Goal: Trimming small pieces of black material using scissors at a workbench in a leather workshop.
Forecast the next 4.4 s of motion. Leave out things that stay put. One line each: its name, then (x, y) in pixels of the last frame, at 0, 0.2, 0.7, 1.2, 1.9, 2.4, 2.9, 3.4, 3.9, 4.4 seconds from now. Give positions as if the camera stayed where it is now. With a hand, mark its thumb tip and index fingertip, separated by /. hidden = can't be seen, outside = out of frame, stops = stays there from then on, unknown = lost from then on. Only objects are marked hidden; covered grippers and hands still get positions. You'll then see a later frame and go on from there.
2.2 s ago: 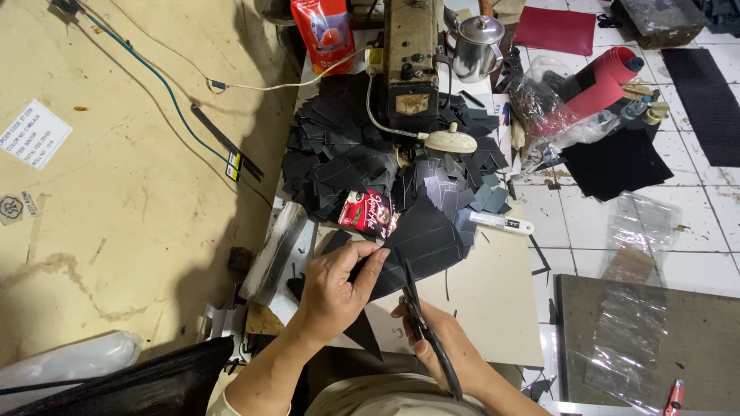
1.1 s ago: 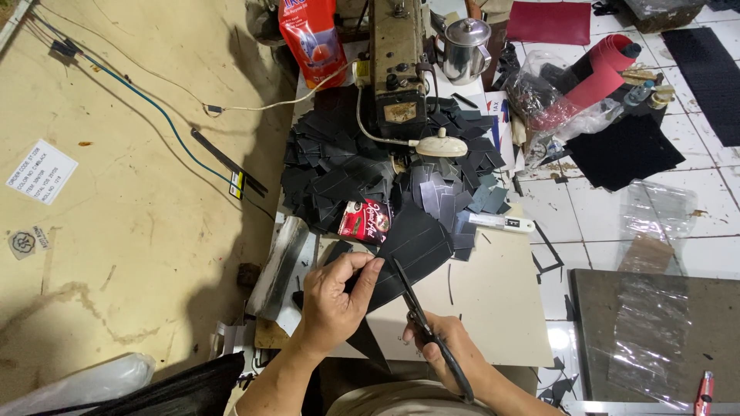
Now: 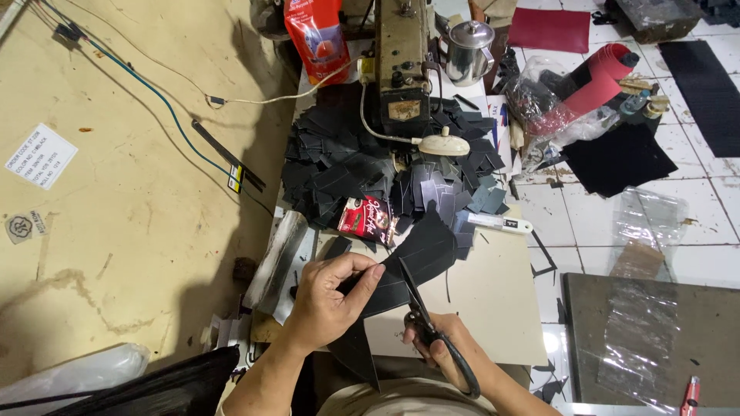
large black scissors: (424, 322) (423, 324) (425, 325) (428, 327) (427, 332) (426, 331) (426, 330) (427, 329) (432, 330) (511, 297)
large black marked sheet: (387, 287) (383, 288) (374, 288) (420, 292) (427, 305) (423, 305) (424, 303) (432, 309) (423, 315) (364, 317)
left hand: (382, 272)/(376, 278) (381, 273)/(374, 279) (382, 275)/(373, 282) (392, 284)/(383, 295) (388, 289)/(379, 296) (388, 288)/(375, 297) (387, 288)/(376, 298) (395, 297)/(379, 306) (404, 301)/(393, 306) (407, 294)/(394, 295)
right hand: (437, 341)/(407, 344) (438, 340)/(407, 346) (439, 344)/(417, 351) (444, 344)/(402, 344) (450, 350)/(404, 349) (442, 348)/(403, 343) (433, 345)/(407, 348) (434, 344)/(410, 347) (435, 340)/(424, 360) (540, 300)/(504, 304)

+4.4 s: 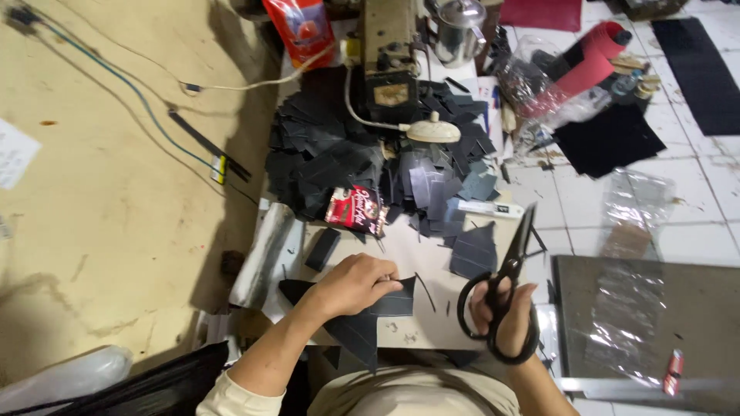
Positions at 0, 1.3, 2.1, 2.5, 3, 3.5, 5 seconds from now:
large black scissors: (505, 287) (548, 292) (428, 317) (420, 320) (420, 317) (420, 316) (429, 313)
large black marked sheet: (353, 321) (364, 332) stops
small black marked piece: (473, 251) (485, 263) (389, 237) (392, 251) (391, 250) (389, 250) (393, 275)
left hand: (400, 287)/(387, 287) (467, 273)/(466, 264) (384, 268)/(376, 239) (394, 281)/(382, 252) (394, 278)/(380, 249) (393, 278)/(377, 249) (403, 298)/(396, 268)
right hand: (535, 290)/(498, 294) (546, 288)/(505, 296) (441, 336)/(397, 322) (419, 335)/(391, 316) (420, 331)/(394, 319) (422, 336)/(401, 333) (431, 328)/(403, 321)

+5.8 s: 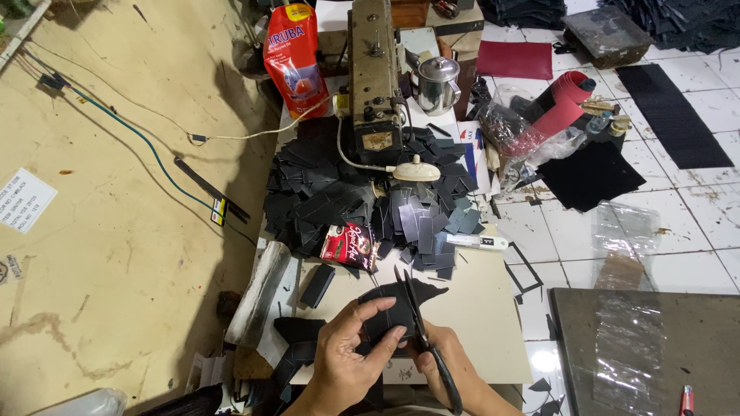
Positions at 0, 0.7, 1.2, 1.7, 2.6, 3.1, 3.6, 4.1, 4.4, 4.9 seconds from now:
large black scissors: (422, 335) (434, 327) (454, 295) (414, 340) (411, 341) (412, 339) (413, 340) (414, 336) stops
small black marked piece: (387, 310) (377, 311) (402, 285) (384, 268) (385, 272) (386, 273) (384, 275) (387, 285) (387, 285) (390, 293)
left hand: (401, 332)/(392, 301) (385, 327)/(385, 294) (394, 311)/(365, 257) (378, 293)/(373, 272) (381, 299)/(373, 274) (382, 299)/(373, 276) (383, 302)/(374, 278) (385, 309)/(380, 286) (385, 310)/(382, 286) (392, 319)/(388, 295)
right hand: (426, 352)/(401, 350) (442, 341)/(413, 351) (417, 299)/(437, 332) (421, 356)/(388, 350) (411, 355)/(386, 341) (417, 354)/(397, 355) (413, 355)/(405, 366) (414, 351)/(404, 358) (417, 354)/(406, 362) (418, 349)/(404, 354)

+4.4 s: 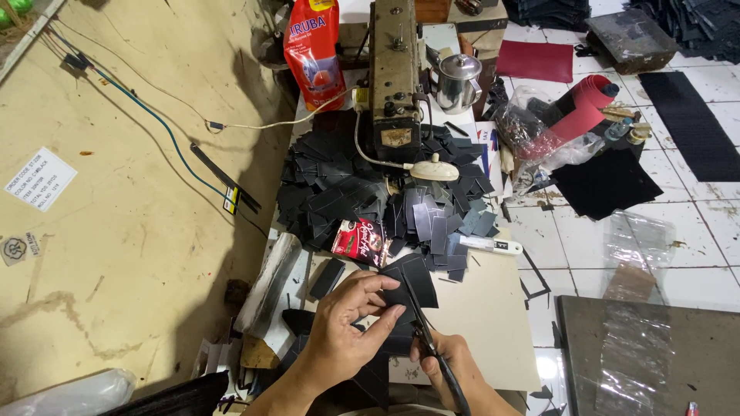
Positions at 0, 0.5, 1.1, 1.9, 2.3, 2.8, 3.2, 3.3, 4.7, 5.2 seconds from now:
large black scissors: (425, 336) (427, 334) (428, 336) (434, 342) (425, 345) (428, 347) (430, 351) (432, 352) (510, 322) (492, 317)
small black marked piece: (402, 284) (405, 293) (404, 296) (367, 310) (365, 317) (368, 317) (370, 318) (371, 318) hidden hidden
small black rectangular strip: hidden hidden hidden (388, 290) (388, 290) (388, 290) (388, 290) (388, 290) (391, 284) (377, 277)
left hand: (399, 310)/(397, 286) (406, 319)/(404, 295) (408, 323)/(406, 297) (377, 315)/(397, 305) (377, 319)/(400, 312) (379, 320)/(401, 316) (378, 321)/(404, 318) (376, 320)/(404, 318) (408, 315)/(401, 270) (377, 277)/(383, 262)
right hand: (428, 356)/(415, 363) (430, 351)/(414, 355) (432, 354)/(418, 363) (446, 359)/(416, 365) (434, 366)/(412, 364) (435, 362)/(416, 370) (436, 367)/(423, 378) (439, 370)/(426, 381) (525, 330)/(480, 340) (492, 311)/(460, 331)

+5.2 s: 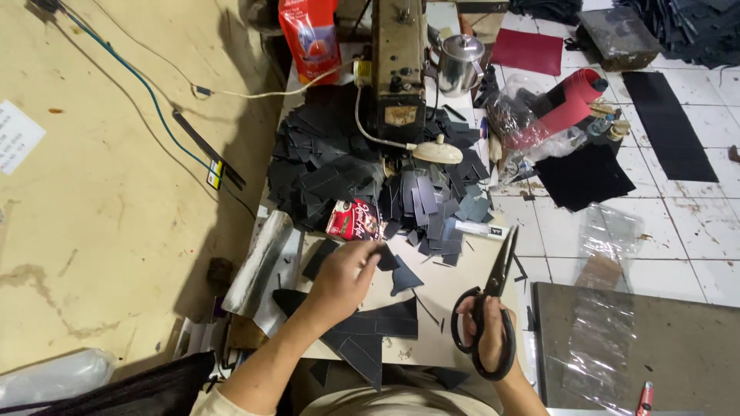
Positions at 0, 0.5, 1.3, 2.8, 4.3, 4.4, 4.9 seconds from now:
large black scissors: (490, 300) (449, 301) (426, 332) (424, 326) (431, 332) (431, 332) (447, 317)
small black rectangular strip: (385, 258) (381, 265) (409, 269) (414, 277) (430, 306) (430, 307) (420, 302)
left hand: (378, 258)/(383, 244) (380, 267)/(367, 227) (402, 285)/(400, 263) (405, 294)/(403, 276) (412, 321)/(413, 293) (412, 321)/(413, 294) (397, 315)/(409, 295)
right hand: (491, 295)/(457, 314) (442, 311)/(419, 311) (435, 351)/(396, 337) (428, 345)/(405, 349) (438, 346)/(412, 352) (437, 346)/(413, 353) (450, 330)/(421, 338)

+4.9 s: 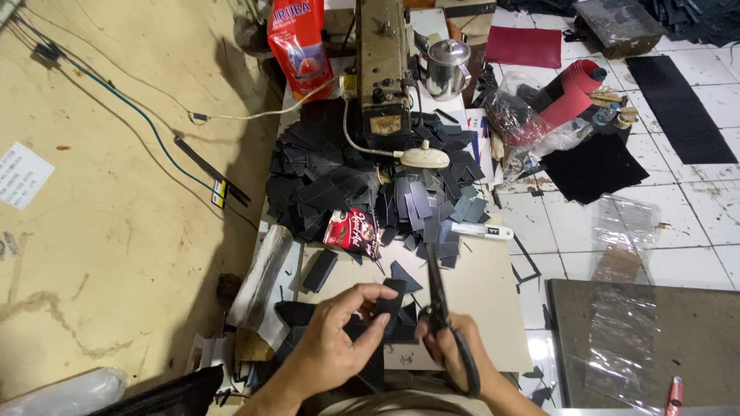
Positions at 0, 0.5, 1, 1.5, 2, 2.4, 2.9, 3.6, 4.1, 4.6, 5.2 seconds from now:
large black scissors: (439, 318) (445, 298) (417, 324) (416, 333) (416, 330) (416, 330) (417, 332) (424, 333) stops
small black rectangular strip: (390, 303) (400, 282) (374, 257) (381, 265) (384, 265) (384, 267) (385, 271) (394, 279) (396, 285) (399, 292) (401, 302)
left hand: (385, 318)/(395, 298) (402, 304)/(367, 263) (384, 284)/(376, 261) (392, 293)/(384, 272) (394, 295)/(386, 274) (395, 295)/(387, 275) (397, 299)/(388, 278) (405, 309)/(397, 288) (401, 307)/(397, 281) (404, 316)/(400, 289) (405, 320)/(405, 297)
right hand: (441, 330)/(417, 340) (411, 306)/(427, 337) (422, 342)/(394, 340) (413, 347)/(392, 333) (422, 347)/(395, 342) (421, 348)/(399, 348) (422, 348)/(405, 357) (427, 349)/(408, 356) (429, 347)/(409, 350) (429, 349)/(411, 353) (430, 350)/(416, 359)

